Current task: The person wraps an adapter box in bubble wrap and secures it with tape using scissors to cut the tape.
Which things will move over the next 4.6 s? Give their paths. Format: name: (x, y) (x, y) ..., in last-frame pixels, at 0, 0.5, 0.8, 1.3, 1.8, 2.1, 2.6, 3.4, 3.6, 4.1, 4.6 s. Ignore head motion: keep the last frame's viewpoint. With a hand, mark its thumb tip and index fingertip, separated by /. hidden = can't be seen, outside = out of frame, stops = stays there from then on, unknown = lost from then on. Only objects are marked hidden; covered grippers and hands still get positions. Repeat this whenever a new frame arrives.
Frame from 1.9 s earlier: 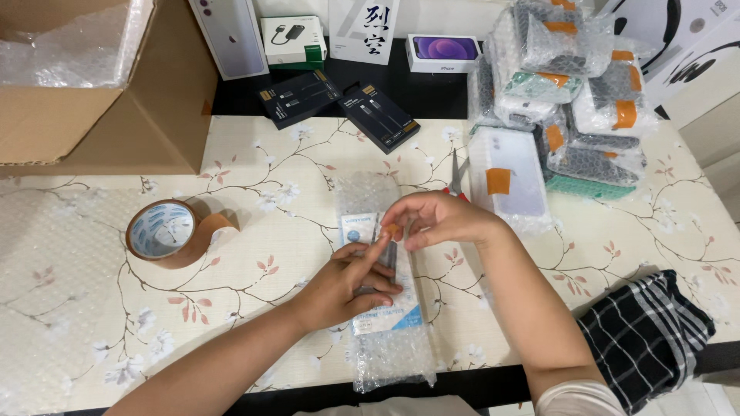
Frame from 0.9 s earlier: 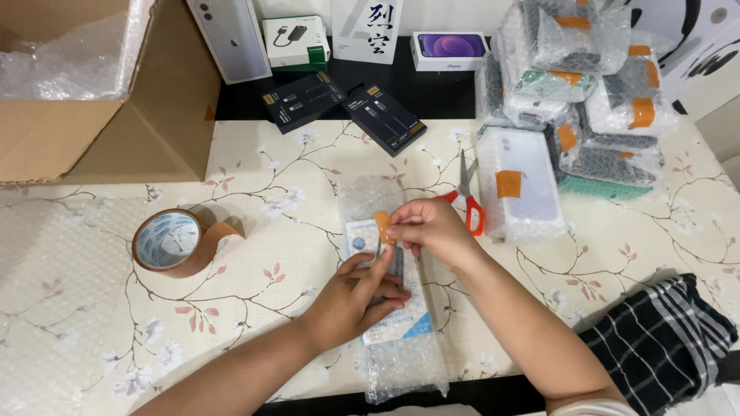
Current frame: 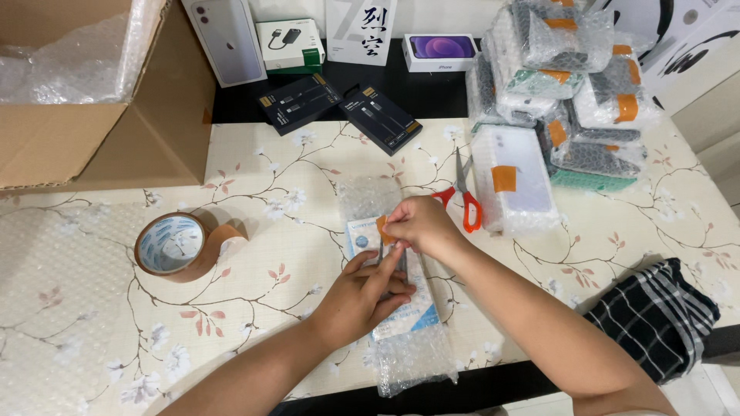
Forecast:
bubble-wrapped blue and white adapter box: (391, 280) (390, 280) (389, 278) (389, 280) (391, 280) (389, 278) (367, 251) stops
roll of brown tape: (175, 246) (175, 246) (175, 246) (175, 246) (175, 246) (175, 246) (175, 246) (175, 246) (175, 246) (160, 246) (153, 245)
piece of brown tape: (385, 230) (381, 230) (382, 233) (383, 238) (373, 227) (367, 220) (356, 208) stops
left hand: (408, 301)/(399, 250) (407, 300)/(399, 252) (406, 301)/(399, 252) (406, 300)/(398, 248) (406, 301)/(398, 245) (403, 299)/(396, 243) (384, 268)/(365, 210) (386, 268)/(385, 226) (304, 258)/(287, 211) (239, 236)/(239, 232) (231, 234)/(234, 229)
right hand: (384, 227)/(388, 227) (382, 227)/(392, 215) (388, 253)/(367, 225) (389, 254)/(368, 221) (393, 262)/(369, 234) (394, 258)/(370, 229) (406, 285)/(410, 279) (391, 283)/(397, 283) (388, 294)/(384, 283) (448, 209)/(467, 210) (434, 203)/(460, 199)

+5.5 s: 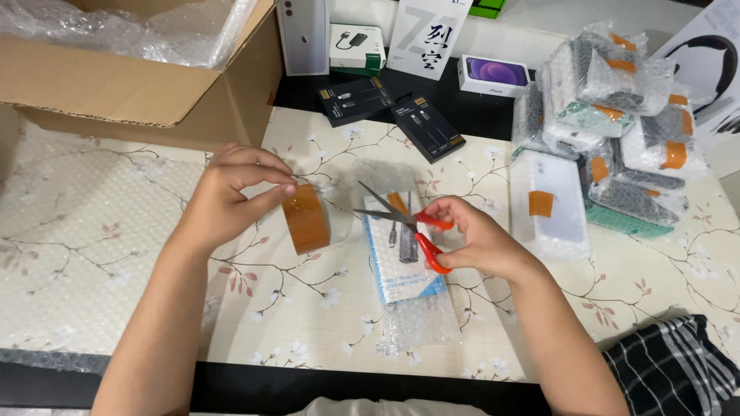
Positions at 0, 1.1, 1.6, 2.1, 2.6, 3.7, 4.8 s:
roll of brown tape: (305, 220) (301, 227) (299, 222) (315, 199) (267, 200) (252, 210) (252, 210)
orange-handled scissors: (413, 222) (361, 193) (363, 191) (373, 184) (487, 214) (496, 241) (496, 241)
piece of brown tape: hidden hidden (308, 183) (273, 150) (281, 129) (435, 245) (452, 250)
left hand: (290, 188)/(293, 188) (304, 194)/(305, 190) (297, 185)/(299, 181) (311, 222)/(264, 152) (271, 213)/(272, 141) (413, 297)/(427, 249) (413, 297)/(417, 234)
right hand: (425, 269)/(424, 215) (389, 217)/(373, 180) (389, 206)/(376, 186) (395, 217)/(382, 174) (473, 247)/(495, 226) (426, 289)/(438, 292) (453, 259)/(451, 253)

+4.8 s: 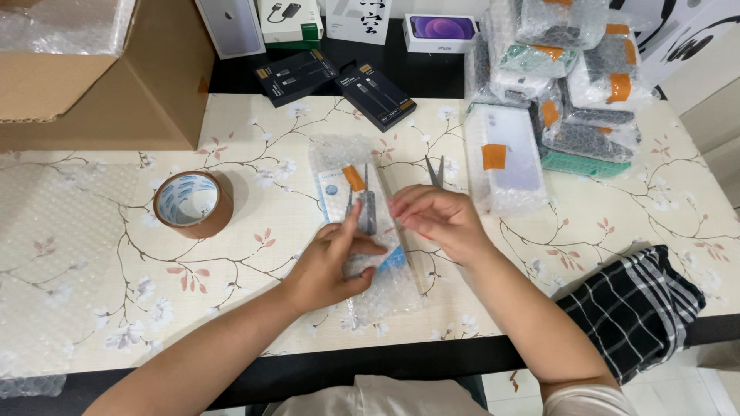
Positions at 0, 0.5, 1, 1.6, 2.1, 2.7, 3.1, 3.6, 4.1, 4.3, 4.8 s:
bubble-wrapped blue and white adapter box: (361, 224) (360, 224) (357, 224) (358, 223) (359, 224) (360, 224) (357, 225) (356, 226) (356, 202) (373, 227) (366, 233)
piece of brown tape: (393, 213) (389, 254) (383, 248) (385, 255) (383, 254) (382, 254) (382, 254) (382, 254) (382, 212) hidden hidden
left hand: (370, 268)/(362, 203) (371, 270)/(353, 197) (382, 268)/(350, 193) (385, 270)/(355, 195) (385, 268)/(350, 193) (379, 289)/(344, 191) (316, 240)/(339, 192) (326, 275)/(361, 223) (327, 235)/(314, 182) (340, 240)/(292, 173) (346, 182)/(293, 126)
right hand: (401, 222)/(398, 217) (382, 264)/(381, 247) (379, 264)/(371, 247) (377, 251)/(376, 243) (371, 243)/(385, 226) (375, 229)/(386, 220) (398, 240)/(380, 213) (409, 269)/(371, 228) (383, 242)/(379, 201) (399, 243)/(394, 209) (387, 183)/(410, 155)

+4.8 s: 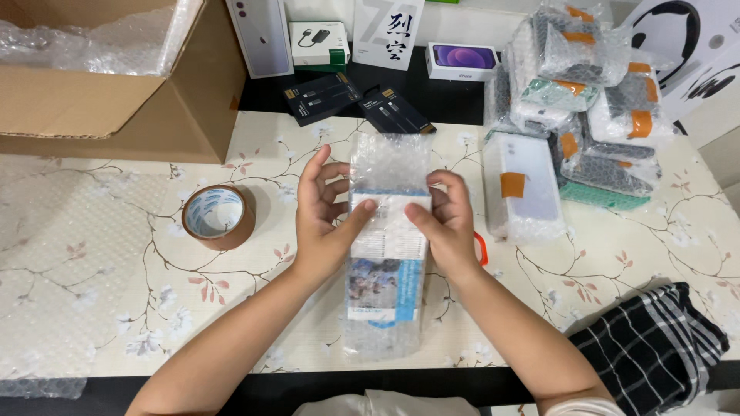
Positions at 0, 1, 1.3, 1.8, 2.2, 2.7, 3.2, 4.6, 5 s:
bubble-wrapped blue and white adapter box: (387, 254) (383, 278) (384, 286) (382, 283) (384, 271) (375, 280) (382, 259) (392, 191) (391, 171)
left hand: (371, 204)/(324, 149) (369, 203)/(321, 164) (368, 218)/(349, 175) (362, 211)/(343, 166) (364, 222)/(353, 175) (373, 217)/(346, 181) (385, 231)/(348, 166) (359, 219)/(326, 168) (345, 197)/(323, 165)
right hand: (409, 207)/(433, 181) (386, 207)/(411, 188) (384, 215)/(381, 199) (381, 229)/(381, 209) (397, 219)/(381, 218) (373, 228)/(375, 225) (386, 235)/(407, 187) (451, 167)/(479, 148) (451, 171)/(489, 151)

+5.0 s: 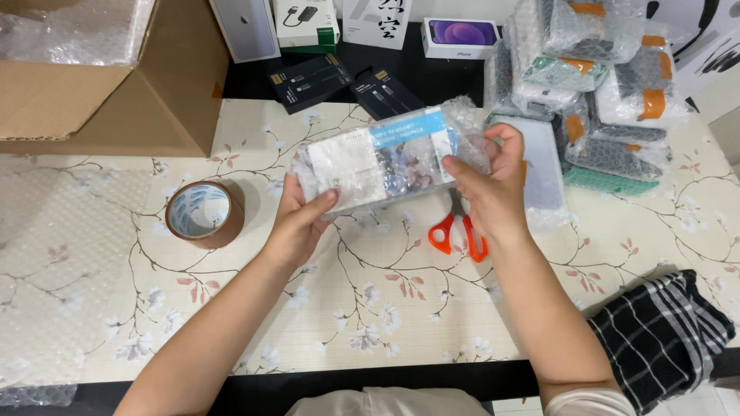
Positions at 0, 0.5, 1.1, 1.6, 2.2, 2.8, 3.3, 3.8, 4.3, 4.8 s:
bubble-wrapped blue and white adapter box: (385, 162) (386, 157) (381, 160) (367, 168) (393, 184) (378, 259) (375, 269) (375, 278) (376, 249) (381, 274)
left hand: (336, 191)/(314, 156) (329, 186)/(300, 145) (325, 184)/(293, 142) (321, 183)/(292, 141) (257, 150)/(286, 118) (383, 221)/(357, 172) (383, 225)/(359, 178) (376, 223)/(350, 177) (362, 212)/(333, 169) (366, 196)/(373, 201)
right hand: (449, 160)/(490, 137) (457, 152)/(487, 137) (453, 154)/(462, 143) (433, 163)/(440, 158) (465, 157)/(475, 149) (415, 210)/(420, 167) (408, 216)/(403, 203) (393, 219)/(387, 211) (408, 183)/(415, 178) (391, 199)/(390, 198)

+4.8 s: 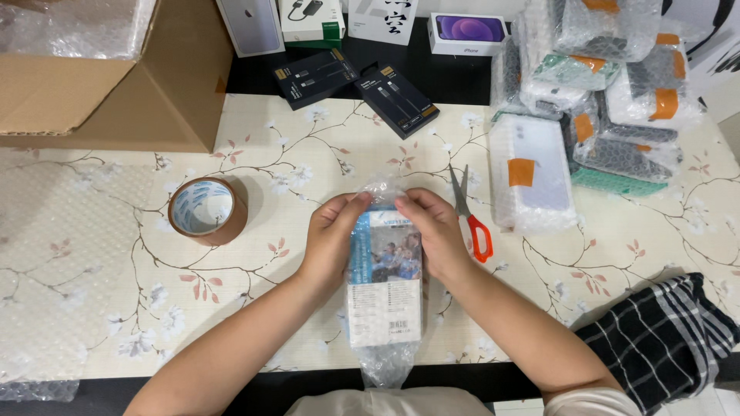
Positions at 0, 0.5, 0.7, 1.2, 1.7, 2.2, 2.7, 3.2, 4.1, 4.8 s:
roll of brown tape: (208, 210) (208, 210) (208, 210) (208, 210) (208, 210) (208, 210) (208, 210) (259, 189) (363, 217) (390, 243)
left hand: (371, 196)/(377, 201) (382, 216)/(381, 195) (373, 214)/(374, 203) (353, 218)/(354, 161) (379, 206)/(379, 191) (375, 206)/(366, 187) (353, 240)/(353, 207) (262, 212)/(257, 202) (353, 242)/(351, 229) (396, 236)/(397, 221)
right hand: (395, 199)/(395, 198) (395, 216)/(397, 196) (393, 213)/(391, 198) (389, 222)/(392, 201) (393, 218)/(394, 213) (389, 207)/(386, 187) (382, 214)/(383, 201) (398, 197)/(396, 173) (392, 214)/(393, 219) (415, 220)/(412, 217)

